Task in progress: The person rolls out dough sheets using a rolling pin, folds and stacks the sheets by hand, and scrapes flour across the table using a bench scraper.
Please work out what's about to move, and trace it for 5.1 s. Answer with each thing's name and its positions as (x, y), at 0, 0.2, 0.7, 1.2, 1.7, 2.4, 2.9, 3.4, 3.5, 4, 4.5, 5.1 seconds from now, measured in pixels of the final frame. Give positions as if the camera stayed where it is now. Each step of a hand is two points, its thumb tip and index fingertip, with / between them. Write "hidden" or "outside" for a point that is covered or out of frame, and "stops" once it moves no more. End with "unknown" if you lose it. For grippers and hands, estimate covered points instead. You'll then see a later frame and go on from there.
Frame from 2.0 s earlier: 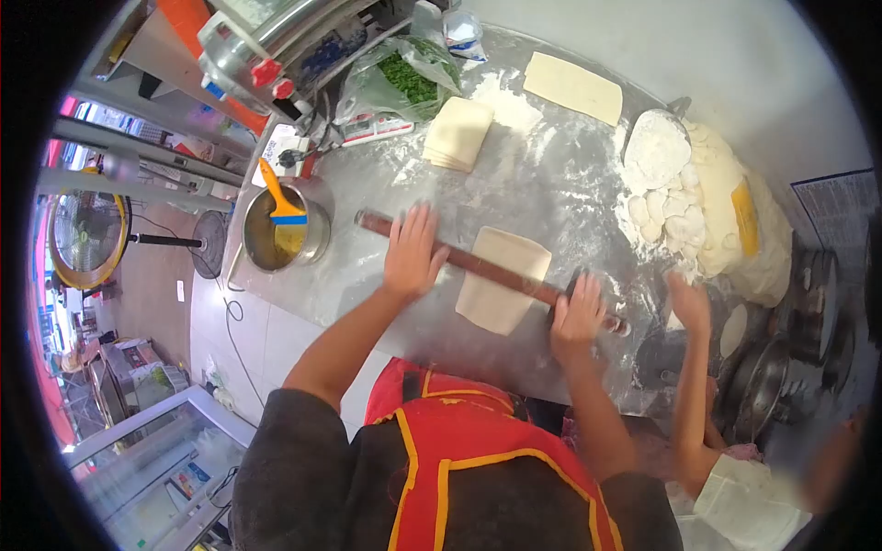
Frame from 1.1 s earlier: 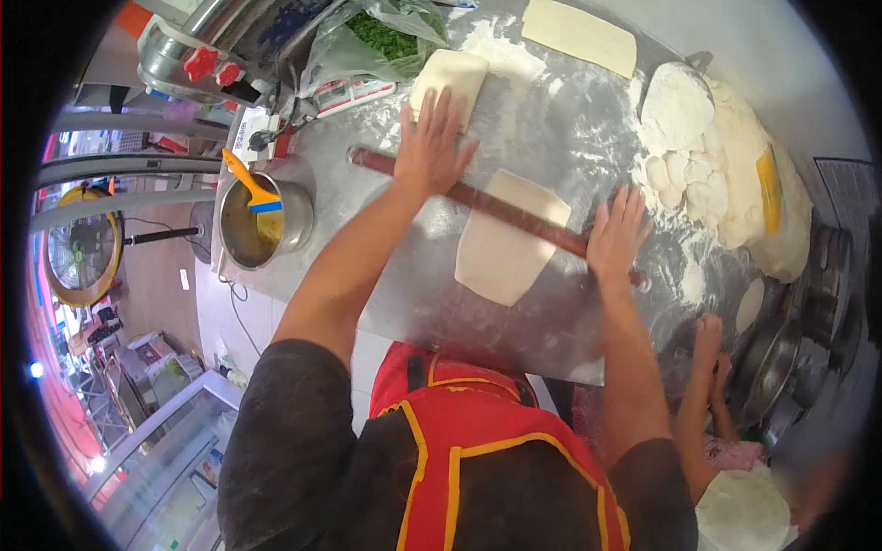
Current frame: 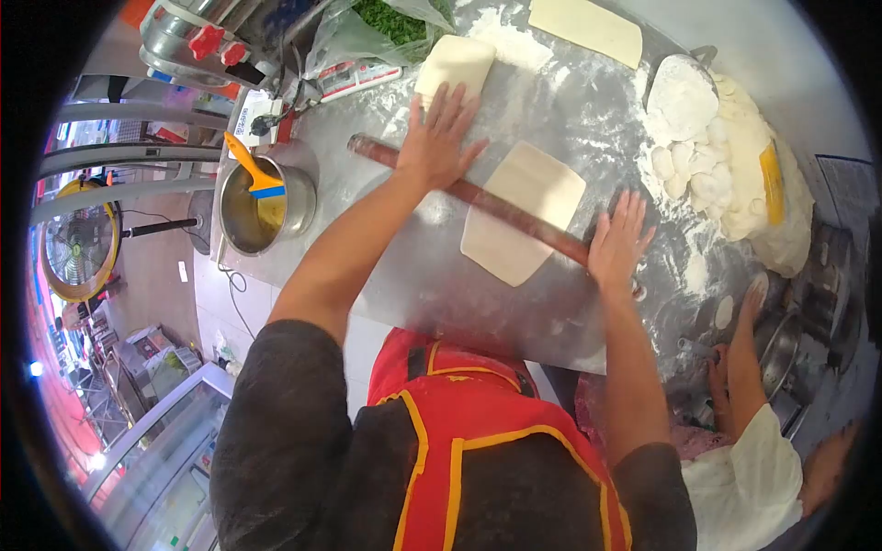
long wooden rolling pin: (499, 208) (484, 237) (441, 275) (456, 309) (500, 261) (497, 262) (497, 323) (435, 311) (426, 300) (455, 316) (514, 331) (445, 303)
rectangular dough sheet: (522, 214) (522, 214) (496, 237) (495, 239) (520, 234) stops
left hand: (475, 145)/(472, 103) (454, 200)/(444, 153) (430, 278)/(432, 269) (428, 312)/(430, 300) (453, 238)/(441, 189) (415, 258)/(421, 232) (451, 395)/(440, 387) (411, 379)/(395, 377) (405, 380)/(391, 378) (426, 389)/(410, 386) (481, 399)/(463, 394) (423, 386)/(410, 384)
right hand: (603, 219)/(626, 194) (581, 258)/(606, 230) (519, 173)/(529, 167) (533, 211)/(548, 209) (593, 287)/(619, 265) (589, 294)/(595, 274) (530, 281)/(522, 244) (459, 224)/(438, 191) (437, 216)/(415, 182) (497, 250)/(481, 214) (552, 280)/(543, 243) (454, 233)/(436, 199)

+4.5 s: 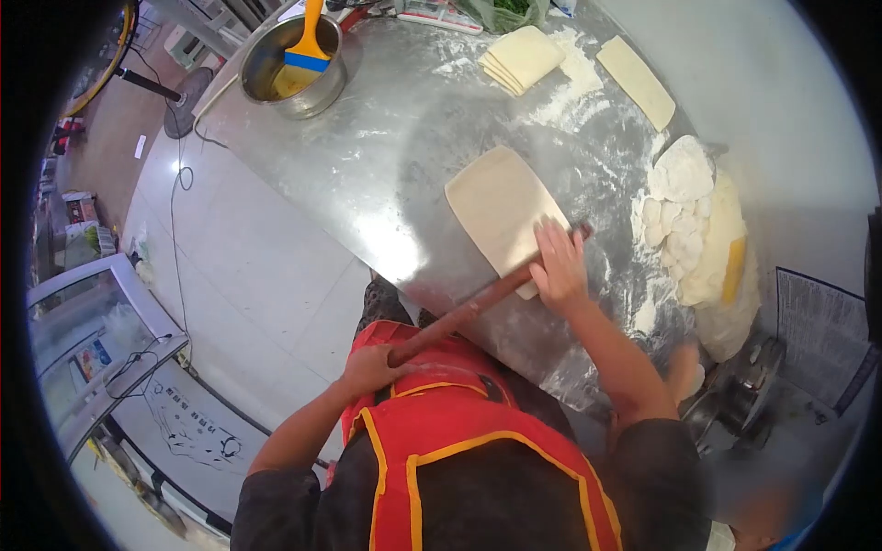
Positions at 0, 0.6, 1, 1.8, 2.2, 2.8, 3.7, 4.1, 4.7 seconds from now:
long wooden rolling pin: (477, 303) (432, 251) (427, 241) (500, 308) (460, 252) (460, 245) (504, 298) (381, 122) (379, 123)
rectangular dough sheet: (507, 218) (507, 218) (507, 218) (507, 218) (507, 218) (507, 218) (507, 218) (520, 226) (519, 231)
left hand: (415, 368)/(391, 360) (356, 334)/(339, 329) (348, 331)/(331, 327) (442, 377)/(421, 371) (390, 338)/(367, 340) (366, 324)/(358, 328) (438, 360)/(419, 350) (329, 218)/(309, 215) (497, 181)/(488, 155)
right hand: (532, 265)/(539, 226) (464, 180)/(463, 141) (459, 174)/(456, 134) (554, 290)/(561, 257) (485, 175)/(488, 138) (505, 212)/(513, 174) (566, 291)/(581, 259) (564, 274)/(584, 273) (562, 265)/(561, 269)

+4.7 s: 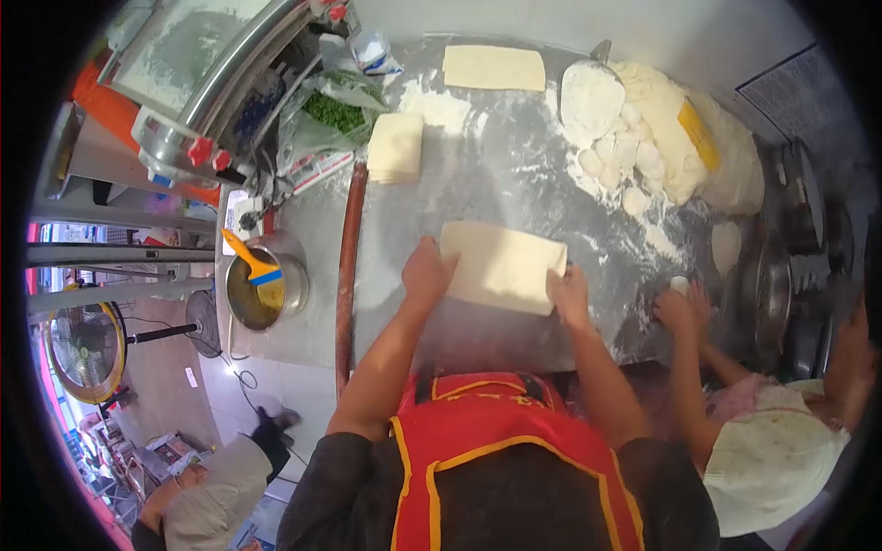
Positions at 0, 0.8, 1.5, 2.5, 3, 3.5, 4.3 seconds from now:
long wooden rolling pin: (349, 275) (349, 275) (349, 275) (349, 275) (349, 275) (348, 282) (460, 317)
rectangular dough sheet: (503, 267) (495, 68) stops
rectangular dough sheet: (395, 146) (395, 146) (401, 146) (498, 244) (502, 264) (498, 302) (483, 291)
left hand: (450, 258)/(431, 243) (417, 75)/(410, 74) (391, 149)/(368, 140) (474, 271)/(491, 241) (490, 276)/(479, 243) (366, 323)/(338, 301) (419, 335)/(415, 317)
right hand: (548, 272)/(551, 273) (539, 81)/(541, 68) (500, 211)/(487, 184) (512, 254)/(527, 240) (480, 271)/(488, 237) (488, 311)/(499, 277) (555, 330)/(556, 307)

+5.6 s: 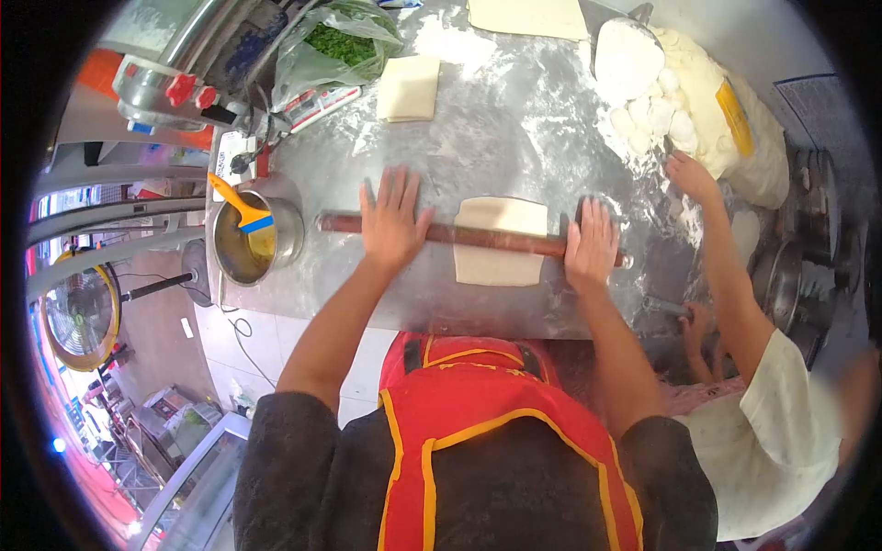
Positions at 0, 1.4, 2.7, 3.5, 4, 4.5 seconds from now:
long wooden rolling pin: (475, 237) (465, 242) (464, 262) (467, 239) (466, 243) (474, 175)
left hand: (426, 220)/(409, 180) (411, 232)/(399, 198) (407, 243)/(388, 206) (400, 214)/(382, 181) (401, 241)/(376, 206) (421, 125)/(399, 89)
right hand: (571, 234)/(588, 206) (552, 249)/(571, 220) (557, 253)/(575, 225) (555, 227)/(569, 198) (551, 243)/(571, 213) (560, 141)/(576, 116)

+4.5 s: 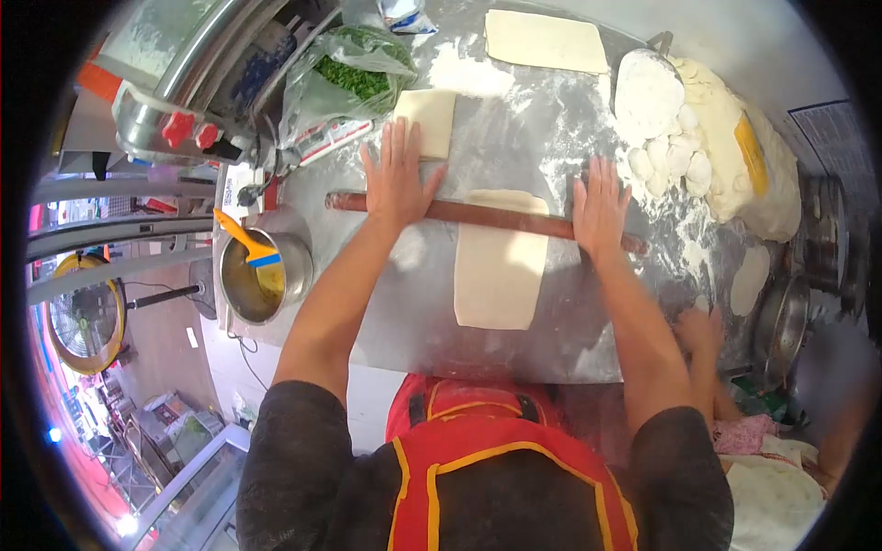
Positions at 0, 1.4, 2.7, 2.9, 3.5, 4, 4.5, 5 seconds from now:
long wooden rolling pin: (488, 216) (481, 299) (473, 329) (480, 262) (488, 229) (479, 258) (476, 276) (471, 338)
rectangular dough sheet: (500, 260) (500, 263) (499, 283) (499, 283) (500, 282) (499, 294) (501, 280) (501, 280)
left hand: (436, 168)/(413, 128) (415, 261)/(394, 227) (401, 332)/(393, 308) (407, 257)/(389, 225) (407, 203)/(391, 171) (408, 207)/(392, 182) (409, 248)/(399, 221) (424, 332)/(412, 297)
right hand: (578, 187)/(595, 160) (565, 273)/(586, 244) (567, 334)/(571, 312) (561, 260)/(573, 232) (562, 215)/(580, 185) (567, 224)/(582, 198) (573, 249)/(583, 228) (555, 335)/(572, 307)

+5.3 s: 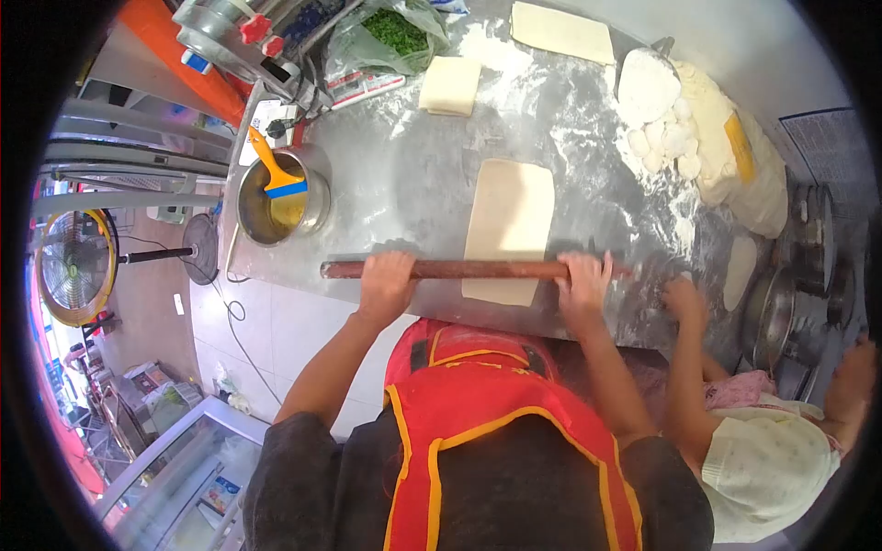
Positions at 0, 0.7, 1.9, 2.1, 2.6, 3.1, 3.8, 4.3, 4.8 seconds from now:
long wooden rolling pin: (477, 269) (436, 177) (464, 157) (462, 185) (461, 245) (460, 271) (464, 272) stops
rectangular dough sheet: (509, 231) (504, 243) (557, 33) stops
square dough piece: (451, 85) (451, 85) (449, 89) (454, 85) (537, 118) (543, 222) (538, 227) (558, 122) (530, 226)
left hand: (415, 280)/(414, 257) (437, 233)/(416, 198) (444, 86)/(417, 86) (456, 80)/(444, 82) (546, 119)/(542, 91) (516, 113)/(495, 85) (544, 219)/(547, 201) (562, 130)/(567, 109) (543, 240)/(548, 209)
right hand: (558, 279)/(564, 253) (511, 214)/(512, 192) (522, 135)/(516, 120) (522, 168)/(513, 154) (527, 256)/(530, 232) (529, 290)/(534, 270) (528, 291)/(537, 270) (528, 290)/(537, 271) (542, 295)/(551, 275)

